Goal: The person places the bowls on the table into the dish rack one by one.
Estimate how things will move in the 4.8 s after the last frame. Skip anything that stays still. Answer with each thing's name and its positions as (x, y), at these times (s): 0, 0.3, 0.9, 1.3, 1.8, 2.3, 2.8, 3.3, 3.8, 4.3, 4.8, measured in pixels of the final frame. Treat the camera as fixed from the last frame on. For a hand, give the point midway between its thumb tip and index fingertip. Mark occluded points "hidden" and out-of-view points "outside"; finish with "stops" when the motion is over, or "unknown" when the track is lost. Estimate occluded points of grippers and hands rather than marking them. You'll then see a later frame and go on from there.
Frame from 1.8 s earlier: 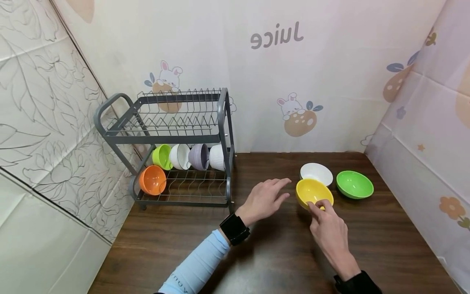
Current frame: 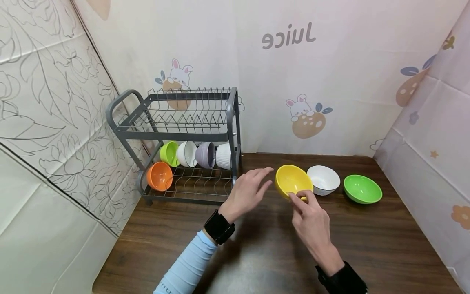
yellow bowl: (294, 182) (288, 180) (278, 181) (267, 180) (250, 181) (234, 183) (220, 183) (202, 181) (191, 181) (182, 178) (180, 176)
left hand: (280, 176) (282, 177) (280, 184) (271, 183) (259, 186) (245, 189) (230, 189) (212, 185) (202, 184) (193, 181) (191, 179)
right hand: (298, 200) (293, 200) (281, 201) (276, 200) (265, 196) (253, 196) (245, 194) (240, 193) stops

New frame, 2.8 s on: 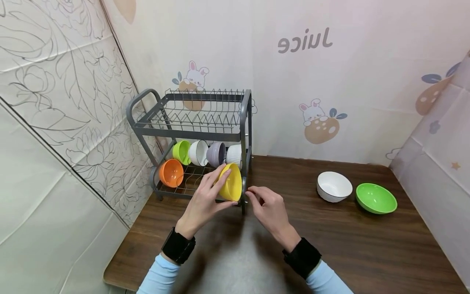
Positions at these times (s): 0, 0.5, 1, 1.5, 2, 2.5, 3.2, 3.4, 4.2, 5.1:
yellow bowl: (231, 182) (213, 179) (202, 179) (193, 175) stops
left hand: (240, 189) (222, 184) (212, 183) (204, 180) (202, 177) (201, 179) (198, 179) (197, 178) (215, 171) (250, 188)
right hand: (254, 195) (249, 194) (248, 192) (249, 190) (249, 191) (249, 191) (249, 190) (249, 191) (254, 193) (337, 199)

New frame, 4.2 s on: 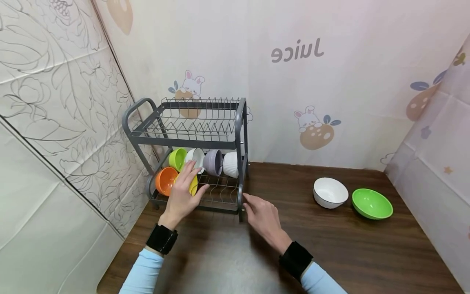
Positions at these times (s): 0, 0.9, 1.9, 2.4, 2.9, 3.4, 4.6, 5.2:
bright green bowl: (372, 204) (372, 204) (372, 204) (373, 207) (376, 211) (363, 207) (330, 200) (318, 198)
left hand: (211, 178) (246, 194) (280, 203) (303, 213) (317, 211) (315, 207) stops
right hand: (251, 200) (334, 204) (375, 217) (374, 219) (373, 225) (362, 222) (331, 219) (320, 218)

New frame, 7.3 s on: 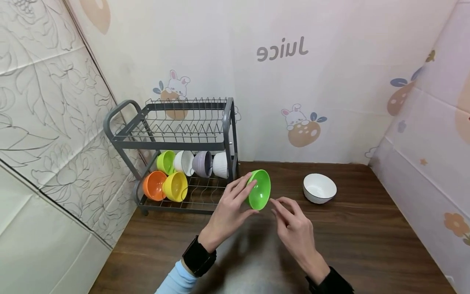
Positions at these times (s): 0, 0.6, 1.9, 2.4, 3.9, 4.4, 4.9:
bright green bowl: (258, 189) (236, 189) (200, 185) (195, 185) stops
left hand: (265, 199) (243, 199) (208, 193) (204, 191) (239, 199) (275, 217) (293, 198)
right hand: (279, 208) (261, 200) (238, 196) (237, 196) (256, 209) (281, 219) (313, 206)

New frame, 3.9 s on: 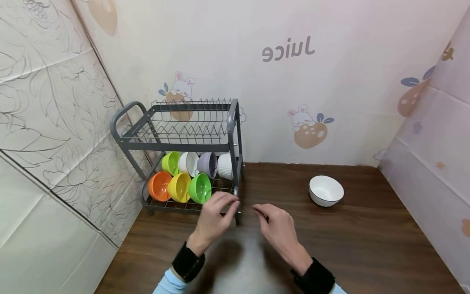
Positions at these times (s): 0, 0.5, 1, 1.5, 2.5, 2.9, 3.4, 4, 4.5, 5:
white bowl with dark rim: (326, 191) (326, 191) (326, 191) (326, 191) (326, 192) (322, 191) (315, 188) (308, 187) (303, 184) (294, 183)
left hand: (244, 202) (280, 220) (299, 201) (315, 194) (312, 187) (312, 189) (308, 186) (301, 185) (296, 183) (291, 184)
right hand: (261, 211) (287, 223) (319, 209) (331, 202) (329, 204) (325, 203) (317, 202) (311, 202) (308, 201) (300, 201)

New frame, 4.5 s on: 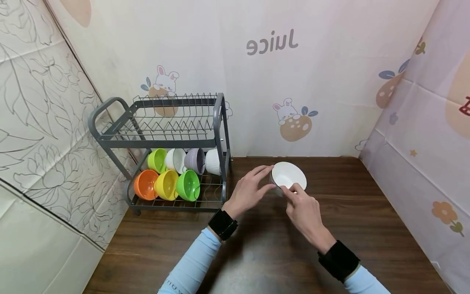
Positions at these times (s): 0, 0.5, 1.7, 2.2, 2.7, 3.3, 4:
white bowl with dark rim: (289, 177) (280, 177) (258, 180) (236, 182) (214, 183) (203, 182) (206, 183)
left hand: (282, 177) (278, 178) (265, 188) (247, 192) (227, 191) (217, 189) (220, 188)
right hand: (294, 193) (287, 194) (266, 202) (251, 203) (237, 199) (229, 192) (228, 191)

